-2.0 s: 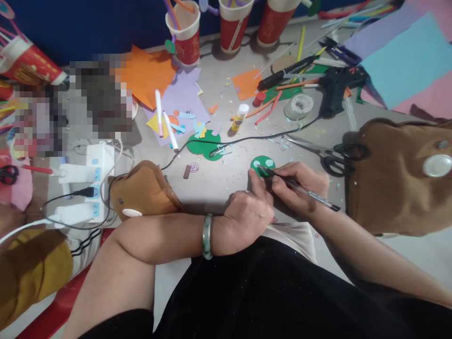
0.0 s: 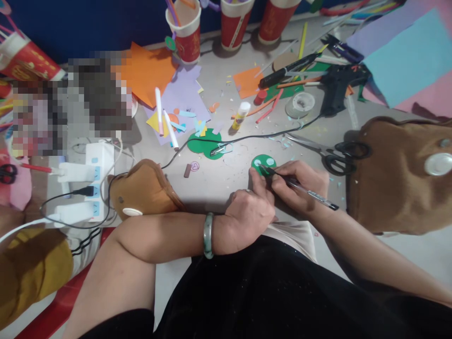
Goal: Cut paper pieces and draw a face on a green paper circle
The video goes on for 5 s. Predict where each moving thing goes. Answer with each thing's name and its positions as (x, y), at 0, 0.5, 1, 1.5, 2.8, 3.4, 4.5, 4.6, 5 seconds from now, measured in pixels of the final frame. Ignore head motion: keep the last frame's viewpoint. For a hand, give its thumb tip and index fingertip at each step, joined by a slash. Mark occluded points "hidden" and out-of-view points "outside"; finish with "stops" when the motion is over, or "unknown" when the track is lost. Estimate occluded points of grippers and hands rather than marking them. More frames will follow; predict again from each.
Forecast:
clear ballpoint pen with black grip: (299, 187) (321, 187) (318, 187) (317, 186) (316, 187) (302, 188) (333, 186) (332, 184) (324, 172)
right hand: (273, 176)/(274, 178) (291, 172)/(293, 175) (289, 171)/(292, 176) (290, 172)/(290, 176) (289, 172)/(290, 175) (273, 177)/(275, 178) (294, 175)/(296, 174) (291, 174)/(293, 174) (286, 169)/(288, 168)

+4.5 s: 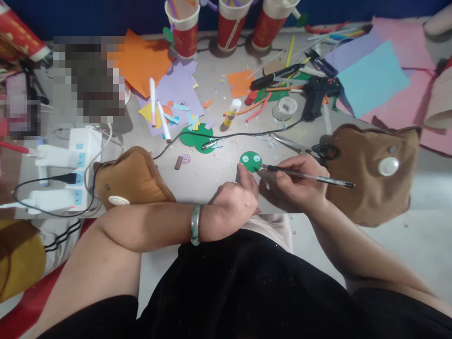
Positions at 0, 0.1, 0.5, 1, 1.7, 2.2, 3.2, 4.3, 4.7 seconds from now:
clear ballpoint pen with black grip: (308, 176) (307, 174) (302, 165) (299, 166) (307, 141) (306, 139) (305, 134) stops
thick black marker: (275, 76) (275, 76) (275, 76) (275, 76) (275, 76) (275, 76) (272, 74) (305, 167) (300, 164)
right hand: (277, 171)/(279, 170) (274, 170)/(276, 169) (270, 166)/(272, 164) (267, 168)/(269, 166) (310, 126)/(300, 128) (298, 81)/(300, 80) (269, 68)/(289, 68) (273, 166)/(279, 159) (269, 170)/(274, 163)

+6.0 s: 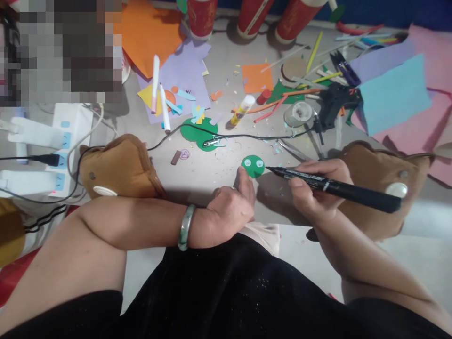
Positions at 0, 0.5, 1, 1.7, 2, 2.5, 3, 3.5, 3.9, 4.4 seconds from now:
thick black marker: (335, 188) (310, 192) (302, 194) (299, 193) (297, 193) (299, 193) (299, 193) (300, 192) (304, 192) (309, 190)
right hand: (288, 177)/(296, 170) (271, 182)/(279, 177) (265, 185)/(272, 178) (263, 184)/(269, 177) (262, 183)/(269, 177) (264, 184)/(270, 177) (263, 184)/(270, 176) (264, 182)/(271, 178) (266, 182)/(275, 179) (272, 181)/(280, 178)

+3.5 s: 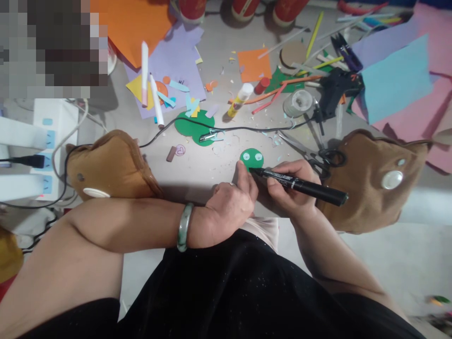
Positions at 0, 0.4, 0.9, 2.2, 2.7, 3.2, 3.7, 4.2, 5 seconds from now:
thick black marker: (301, 185) (305, 185) (310, 182) (309, 186) (308, 186) (305, 187) (312, 185) stops
left hand: (251, 208)/(250, 174) (251, 207)/(250, 175) (251, 208)/(250, 174) (247, 203)/(250, 174) (250, 206)/(250, 174) (249, 204)/(250, 174) (243, 200)/(249, 174) stops
right hand: (263, 176)/(271, 172) (266, 176)/(274, 172) (272, 174)/(279, 171) (271, 174)/(279, 170) (271, 175)/(279, 172) (265, 178)/(275, 173) (274, 173)/(282, 171) stops

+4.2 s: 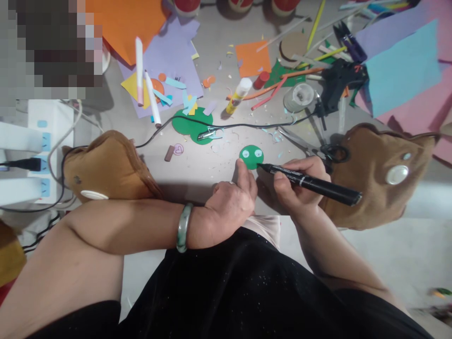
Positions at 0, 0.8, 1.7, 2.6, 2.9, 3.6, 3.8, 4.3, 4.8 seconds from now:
thick black marker: (311, 183) (312, 183) (303, 185) (297, 185) (301, 184) (311, 182) (311, 183) (305, 185) (309, 186)
right hand: (272, 172)/(281, 170) (273, 172)/(282, 169) (262, 175)/(272, 171) (259, 176)/(268, 169) unknown

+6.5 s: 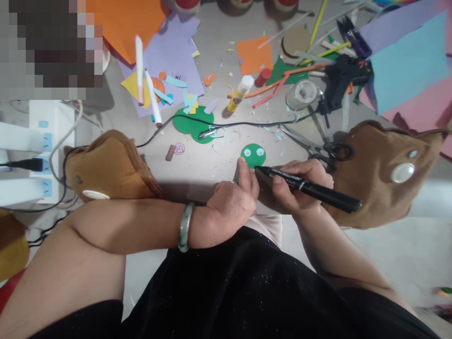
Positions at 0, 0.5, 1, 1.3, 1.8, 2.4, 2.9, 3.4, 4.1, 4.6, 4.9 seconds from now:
thick black marker: (311, 188) (311, 189) (306, 188) (316, 187) (311, 185) (296, 179) (328, 170) (321, 191) (370, 93) (350, 103) hidden
right hand: (270, 175)/(279, 172) (270, 175)/(279, 172) (266, 176)/(275, 172) (276, 173)/(288, 167) (273, 174)/(282, 168) (286, 165)/(278, 158) (310, 160)/(313, 153) (285, 173)/(292, 163) (374, 65)/(375, 77) (360, 79)/(360, 88) (283, 57)/(279, 51)

